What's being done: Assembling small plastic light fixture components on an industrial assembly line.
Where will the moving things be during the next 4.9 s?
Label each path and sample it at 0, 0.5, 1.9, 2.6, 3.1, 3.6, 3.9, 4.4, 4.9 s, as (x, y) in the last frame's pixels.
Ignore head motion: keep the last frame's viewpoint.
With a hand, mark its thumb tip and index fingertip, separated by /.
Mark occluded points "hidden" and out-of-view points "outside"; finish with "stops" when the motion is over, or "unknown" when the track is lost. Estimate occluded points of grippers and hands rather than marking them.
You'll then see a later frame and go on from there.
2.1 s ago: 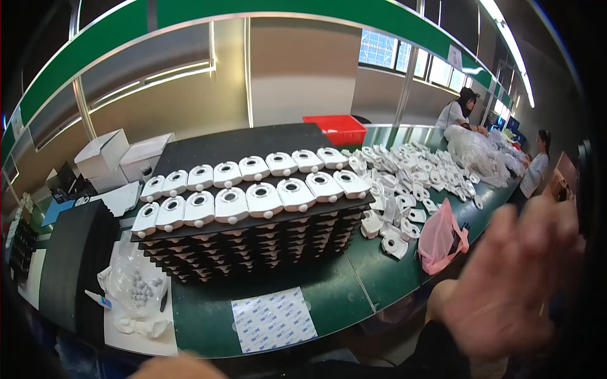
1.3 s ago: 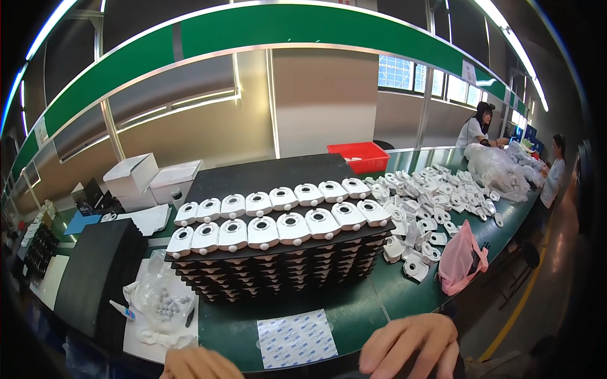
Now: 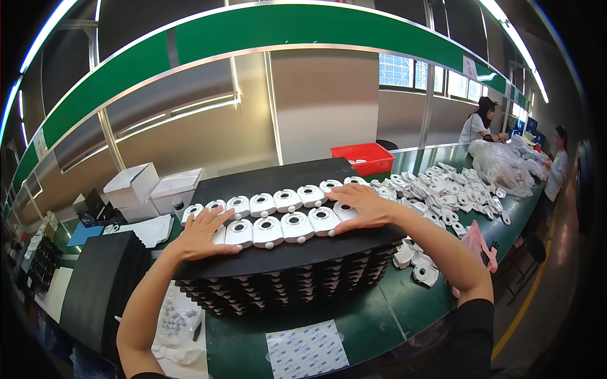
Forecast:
rows of white plastic housings: (280, 216) (279, 206) (276, 231) stops
white plastic light housing: (238, 206) (244, 198) (249, 212) stops
white plastic light housing: (425, 273) (425, 273) (384, 274) (401, 291) (398, 297) (397, 298) (395, 298) (395, 297) (336, 346)
handful of small white ball knobs: hidden hidden hidden hidden hidden hidden hidden (171, 327) (276, 358)
left hand: (239, 253)/(230, 212) (245, 231)/(238, 198) (147, 280)/(142, 269) (187, 341)/(186, 335) (216, 326)/(193, 314) (199, 323)/(192, 320) (200, 322)/(197, 322) (164, 314)/(170, 319) (276, 338)/(281, 343)
right hand: (340, 233)/(331, 193) (326, 214)/(323, 182) (379, 272)/(388, 261) (406, 288)/(407, 289) (402, 298)/(401, 299) (400, 301)/(400, 300) (400, 301)/(400, 300) (400, 301)/(400, 300) (347, 348)/(344, 345)

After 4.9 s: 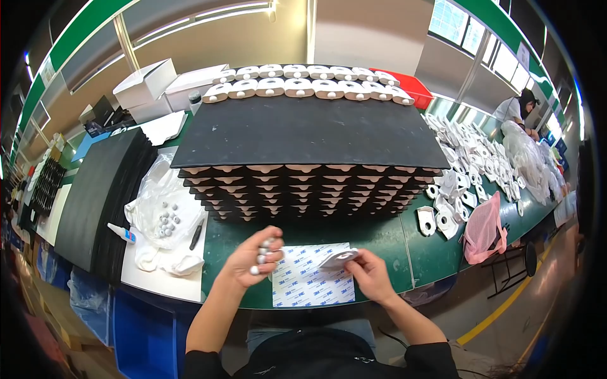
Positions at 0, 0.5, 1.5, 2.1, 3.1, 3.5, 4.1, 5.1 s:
white plastic light housing: (338, 258) (320, 263) (349, 240) (346, 241) (213, 118) stops
handful of small white ball knobs: (262, 256) (286, 247) (297, 242) (299, 243) (289, 241) (293, 242) hidden (293, 247)
left hand: (268, 227)/(274, 235) (300, 221)/(306, 228) (313, 240)/(319, 235) (319, 253)/(316, 247) (293, 214)/(305, 227) (298, 215)/(309, 226) unknown
right hand: (350, 263)/(348, 259) (332, 266)/(332, 261) (350, 245)/(346, 241) (345, 244)/(341, 240) (217, 108)/(223, 111) (241, 72)/(243, 73) (231, 78)/(238, 76) (214, 114)/(218, 102)

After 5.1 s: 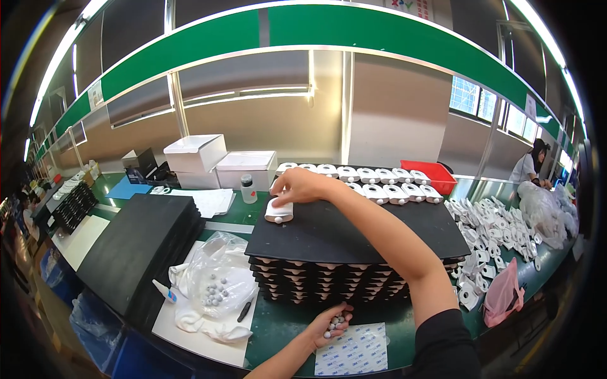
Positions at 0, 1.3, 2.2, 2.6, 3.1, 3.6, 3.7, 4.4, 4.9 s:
white plastic light housing: (327, 171) (327, 171) (327, 171) (327, 171) (325, 169) (329, 192) (335, 222) (374, 278) (351, 249)
left hand: (345, 305)/(352, 310) (339, 309)/(349, 310) (338, 310)/(349, 311) (340, 309)/(350, 311) (337, 303)/(346, 312) (332, 295)/(340, 291) (324, 284)/(333, 275) (361, 282)/(361, 287) (336, 257)/(339, 275)
right hand: (280, 207)/(281, 195) (350, 194)/(358, 177) (353, 173)/(353, 172) (339, 170)/(341, 168) (331, 176)/(332, 174) (349, 218)/(347, 212) (359, 254)/(352, 240) (376, 256)/(369, 249) (359, 278)/(358, 244)

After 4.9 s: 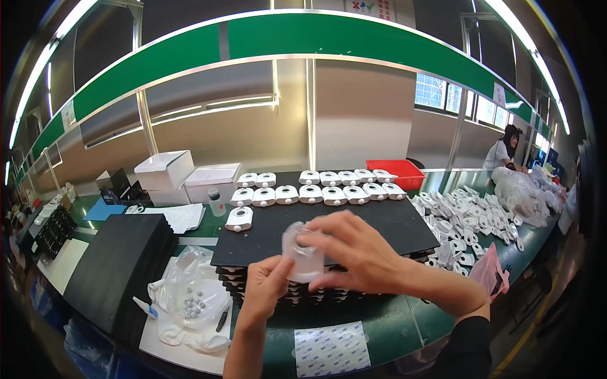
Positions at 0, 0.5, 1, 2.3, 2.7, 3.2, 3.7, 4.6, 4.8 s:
white plastic light housing: (303, 252) (250, 238) (243, 244) (288, 178) (291, 179) hidden hidden hidden hidden
handful of small white ball knobs: hidden (254, 283) (229, 280) hidden hidden hidden (235, 292) (317, 329) (315, 334)
white plastic light housing: (426, 291) (426, 291) (426, 291) (426, 291) (426, 291) (426, 291) (423, 298) (418, 308) (406, 327)
left hand: (293, 261)/(300, 278) (244, 237)/(261, 232) (204, 241)/(222, 235) unknown
right hand: (316, 279)/(309, 246) (278, 217)/(275, 213) (252, 248)/(263, 231) (282, 171)/(287, 169) (282, 173)/(284, 171) (244, 180)/(247, 183) (275, 180)/(268, 173) (419, 324)/(416, 313) (417, 332)/(408, 320)

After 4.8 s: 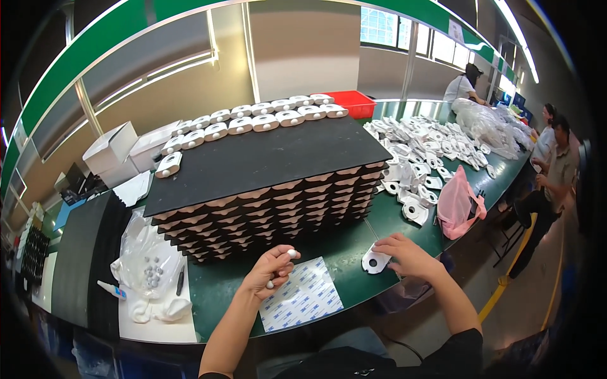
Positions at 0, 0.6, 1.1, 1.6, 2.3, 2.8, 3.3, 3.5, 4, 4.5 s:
handful of small white ball knobs: (273, 278) (268, 274) (268, 274) (269, 272) (281, 265) (285, 270) (271, 267) stops
white plastic light housing: (376, 259) (318, 268) (298, 281) (293, 286) (327, 254) (323, 262) (210, 150) (196, 162) (191, 159) (191, 159)
left hand: (287, 256)/(292, 247) (280, 248)/(281, 240) (281, 245)/(284, 240) (279, 247)/(285, 236) (304, 265)/(301, 260) (306, 280)/(300, 274) (274, 239)/(284, 246) (281, 261)/(285, 247) (272, 241)/(281, 249) (281, 249)/(284, 245)
right hand: (390, 263)/(377, 250) (326, 273)/(324, 268) (310, 282)/(308, 275) (307, 287)/(303, 280) unknown

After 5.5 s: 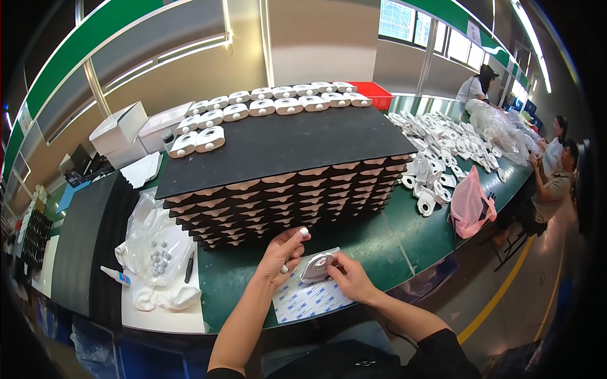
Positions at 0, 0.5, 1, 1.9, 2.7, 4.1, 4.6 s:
handful of small white ball knobs: (285, 264) (285, 265) (294, 251) (301, 253) (290, 260) (284, 267) (284, 265)
white plastic light housing: (318, 266) (318, 271) (344, 246) (336, 246) (243, 131) (238, 133) (238, 133)
white plastic light housing: (426, 205) (426, 205) (426, 205) (426, 205) (426, 205) (391, 223) (316, 267)
left hand: (301, 235)/(304, 233) (300, 235)/(304, 229) (313, 247)/(310, 235) (327, 271)/(322, 237) (300, 245)/(303, 232) (300, 238)/(306, 231) (297, 233)/(302, 230)
right hand: (329, 269)/(325, 264) (330, 271)/(328, 265) (343, 250)/(338, 246) (341, 249)/(336, 241) (252, 121)/(257, 125) (385, 237)/(393, 219) (326, 271)/(324, 264)

